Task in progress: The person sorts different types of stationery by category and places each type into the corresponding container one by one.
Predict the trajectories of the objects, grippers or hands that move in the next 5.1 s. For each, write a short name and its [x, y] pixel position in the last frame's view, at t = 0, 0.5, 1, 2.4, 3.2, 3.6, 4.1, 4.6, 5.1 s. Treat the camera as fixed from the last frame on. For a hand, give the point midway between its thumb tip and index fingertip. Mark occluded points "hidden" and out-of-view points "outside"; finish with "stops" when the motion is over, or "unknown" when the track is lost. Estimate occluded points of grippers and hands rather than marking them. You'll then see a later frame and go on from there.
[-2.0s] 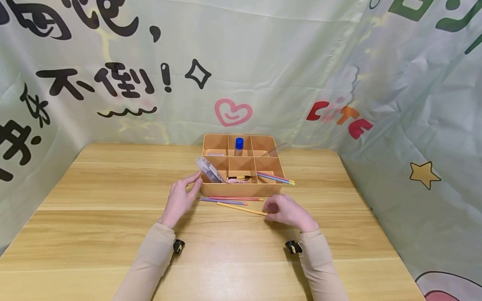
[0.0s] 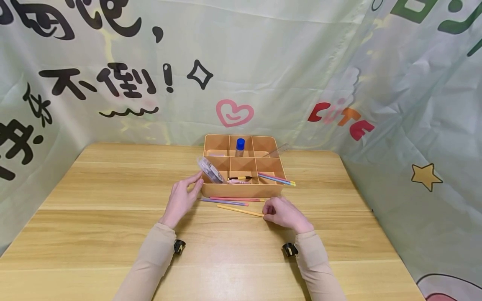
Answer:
yellow pencil: [245, 212] [245, 212] [245, 212] [245, 203] [261, 186] [279, 169] [285, 166] [284, 168] [280, 172]
right hand: [269, 218] [269, 217] [269, 217] [269, 197] [292, 182] [311, 174] [311, 172] [305, 173] [298, 175]

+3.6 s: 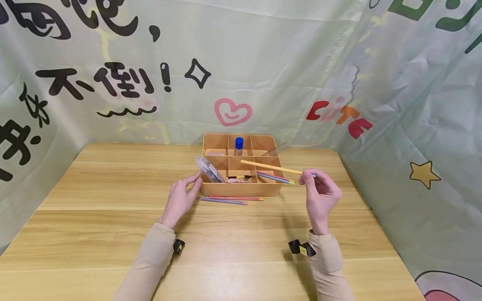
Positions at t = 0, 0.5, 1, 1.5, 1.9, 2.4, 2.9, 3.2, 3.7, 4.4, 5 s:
yellow pencil: [278, 168] [283, 165] [283, 166] [278, 170] [276, 174] [275, 177] stops
right hand: [309, 172] [310, 171] [304, 171] [297, 174] [292, 177] [290, 180] [287, 180] [288, 180] [286, 180] [266, 196] [257, 205]

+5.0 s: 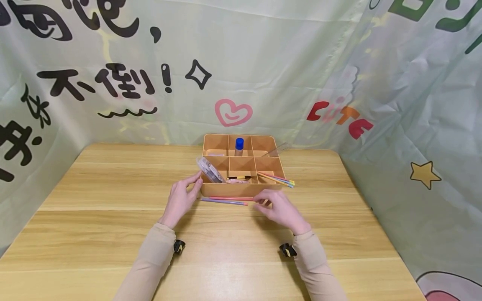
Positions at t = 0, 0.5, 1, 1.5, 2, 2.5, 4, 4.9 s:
blue pencil: [224, 201] [224, 201] [224, 201] [225, 204] [234, 205] [247, 204] [270, 172] [278, 169]
right hand: [257, 206] [248, 209] [245, 208] [244, 208] [255, 212] [265, 208] [297, 175] [295, 173]

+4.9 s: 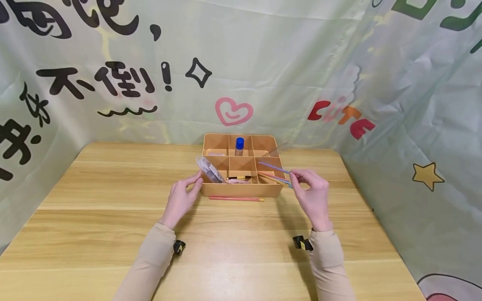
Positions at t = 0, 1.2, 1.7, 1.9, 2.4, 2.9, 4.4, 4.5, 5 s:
blue pencil: [279, 169] [276, 177] stops
right hand: [295, 173] [287, 181] [285, 183] [285, 183] [284, 183] [284, 183] [272, 191] [271, 193] [263, 205]

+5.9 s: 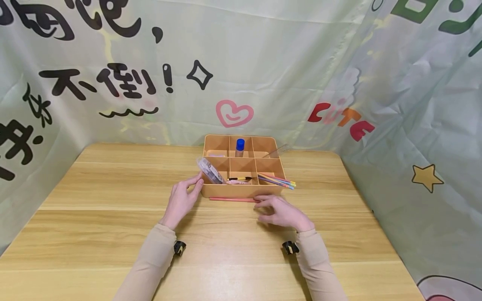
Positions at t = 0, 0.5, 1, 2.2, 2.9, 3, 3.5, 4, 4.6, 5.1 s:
red pencil: [236, 200] [237, 202] [241, 204] [247, 210] [244, 204] [244, 204] [246, 197] [243, 194] [260, 168] [275, 163]
right hand: [260, 215] [262, 215] [265, 215] [272, 219] [269, 213] [269, 212] [268, 209] [265, 205] [281, 178] [297, 172]

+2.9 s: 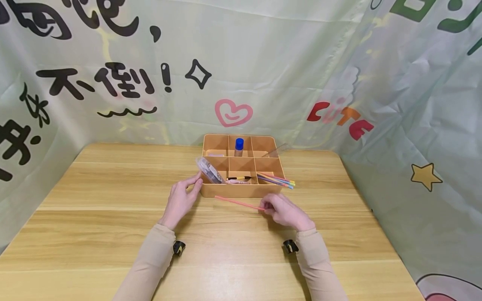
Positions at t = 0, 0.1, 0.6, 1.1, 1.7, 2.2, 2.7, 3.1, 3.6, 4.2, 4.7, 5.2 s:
red pencil: [243, 204] [243, 203] [245, 196] [242, 194] [259, 167] [274, 163] [278, 168] [278, 171] [278, 173] [275, 177] stops
right hand: [268, 212] [268, 211] [268, 208] [264, 204] [280, 177] [296, 171] [300, 173] [299, 174] [299, 174] [301, 172] [302, 173] [305, 176]

